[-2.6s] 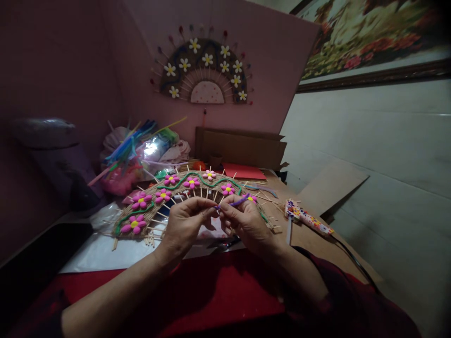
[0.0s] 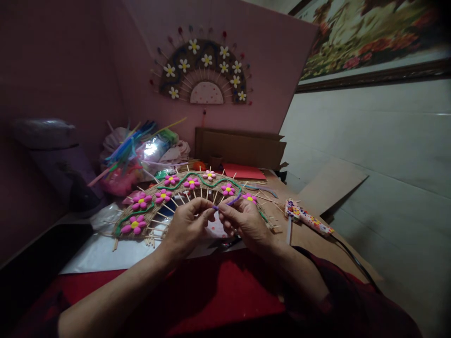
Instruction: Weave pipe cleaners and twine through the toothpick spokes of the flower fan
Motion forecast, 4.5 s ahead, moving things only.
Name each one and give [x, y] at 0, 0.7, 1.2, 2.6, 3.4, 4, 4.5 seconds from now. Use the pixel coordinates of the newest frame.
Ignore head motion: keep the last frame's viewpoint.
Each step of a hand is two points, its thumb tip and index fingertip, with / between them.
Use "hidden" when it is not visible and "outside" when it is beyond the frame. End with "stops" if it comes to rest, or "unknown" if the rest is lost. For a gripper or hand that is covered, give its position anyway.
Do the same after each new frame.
purple pipe cleaner: [225, 205] [226, 207] [222, 210] [218, 213] [217, 209] stops
left hand: [215, 208]/[215, 213] [212, 210]/[214, 213] [209, 212]/[210, 216] [217, 221]/[219, 226] [218, 213]/[220, 212] [220, 211]/[219, 212] [217, 212]/[216, 213]
right hand: [220, 204]/[223, 213] [219, 206]/[222, 213] [216, 210]/[220, 217] [223, 213]/[219, 217] [216, 216]/[220, 222] [218, 214]/[220, 221] [217, 215]/[215, 219]

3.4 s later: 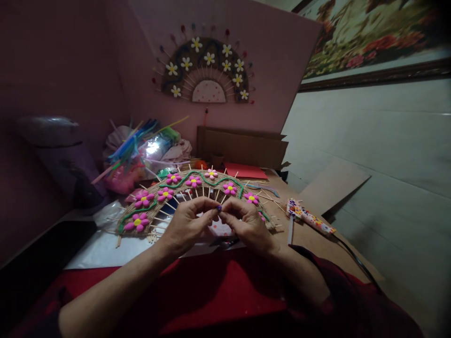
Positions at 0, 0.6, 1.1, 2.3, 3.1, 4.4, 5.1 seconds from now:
left hand: [221, 211]/[222, 210] [223, 209]/[221, 210] [219, 210]/[218, 212] [214, 202]/[212, 211] [221, 207]/[217, 214] [221, 210]/[221, 213] [223, 206]/[220, 211]

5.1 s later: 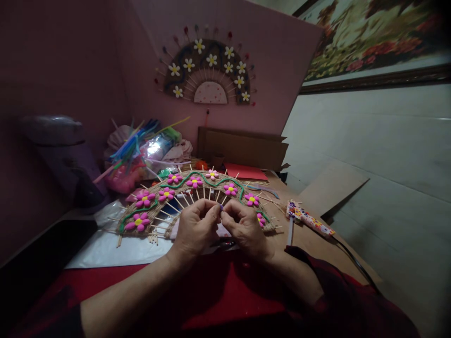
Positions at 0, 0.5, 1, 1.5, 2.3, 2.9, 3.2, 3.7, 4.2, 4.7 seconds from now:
right hand: [220, 213]/[224, 223] [221, 206]/[217, 202] [220, 211]/[215, 203] [220, 211]/[215, 205] [219, 211]/[215, 206] [221, 207]/[214, 201] stops

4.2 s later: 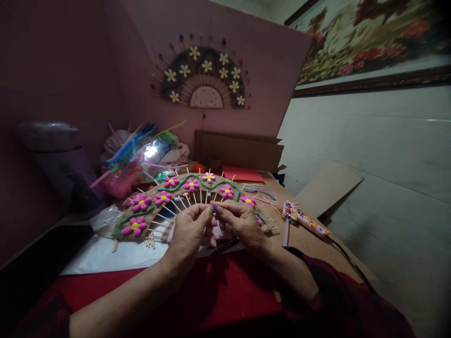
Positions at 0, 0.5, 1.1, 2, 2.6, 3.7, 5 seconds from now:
right hand: [216, 209]/[209, 204] [218, 209]/[210, 204] [217, 210]/[210, 206] [220, 208]/[214, 204] [220, 209]/[218, 209] [218, 213]/[217, 218] [218, 209]/[221, 214]

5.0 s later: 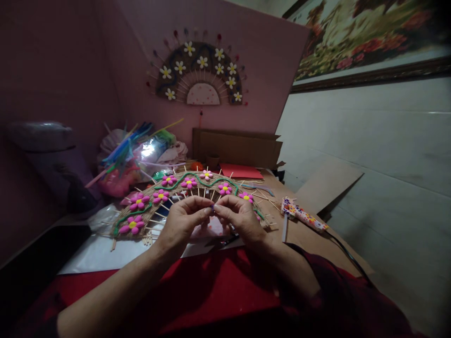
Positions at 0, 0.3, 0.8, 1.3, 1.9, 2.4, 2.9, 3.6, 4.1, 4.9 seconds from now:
purple pipe cleaner: [212, 208] [213, 206] [213, 206] [213, 207] [212, 210] [206, 226] [200, 220] [210, 209] stops
left hand: [215, 208]/[212, 206] [214, 207]/[213, 209] [216, 206]/[214, 211] [217, 209]/[214, 214] [220, 212]/[215, 216] [217, 211]/[217, 215] [192, 192]/[210, 203] [212, 205]/[213, 210] [214, 210]/[212, 213] [215, 211]/[213, 218]
right hand: [214, 206]/[218, 211] [214, 205]/[219, 210] [215, 206]/[216, 208] [215, 208]/[217, 209] [213, 210]/[216, 212] [213, 215]/[209, 215] [208, 221]/[203, 219] [213, 211]/[212, 216] [214, 209]/[214, 211] [213, 210]/[211, 214]

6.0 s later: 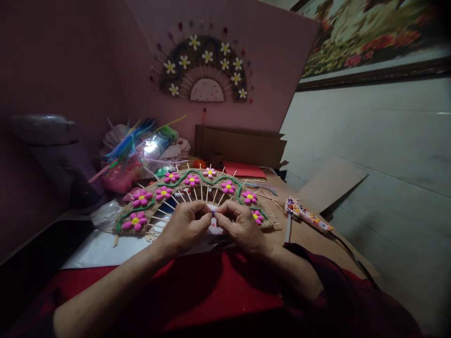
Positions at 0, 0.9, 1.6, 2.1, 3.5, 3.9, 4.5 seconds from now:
purple pipe cleaner: [213, 214] [214, 210] [214, 206] [216, 203] [217, 203] [217, 204] [213, 204]
floral patterned glue gun: [307, 216] [307, 216] [307, 216] [307, 216] [298, 208] [326, 199] [270, 216]
left hand: [215, 216]/[213, 223] [221, 210]/[213, 218] [216, 209]/[217, 211] [220, 204]/[216, 212] [219, 208]/[218, 206] [219, 207]/[218, 206] [215, 207]/[214, 202]
right hand: [215, 215]/[217, 222] [217, 211]/[217, 219] [217, 208]/[216, 214] [220, 206]/[220, 213] [303, 216]/[299, 206] [313, 202]/[308, 201] [263, 233]/[255, 234]

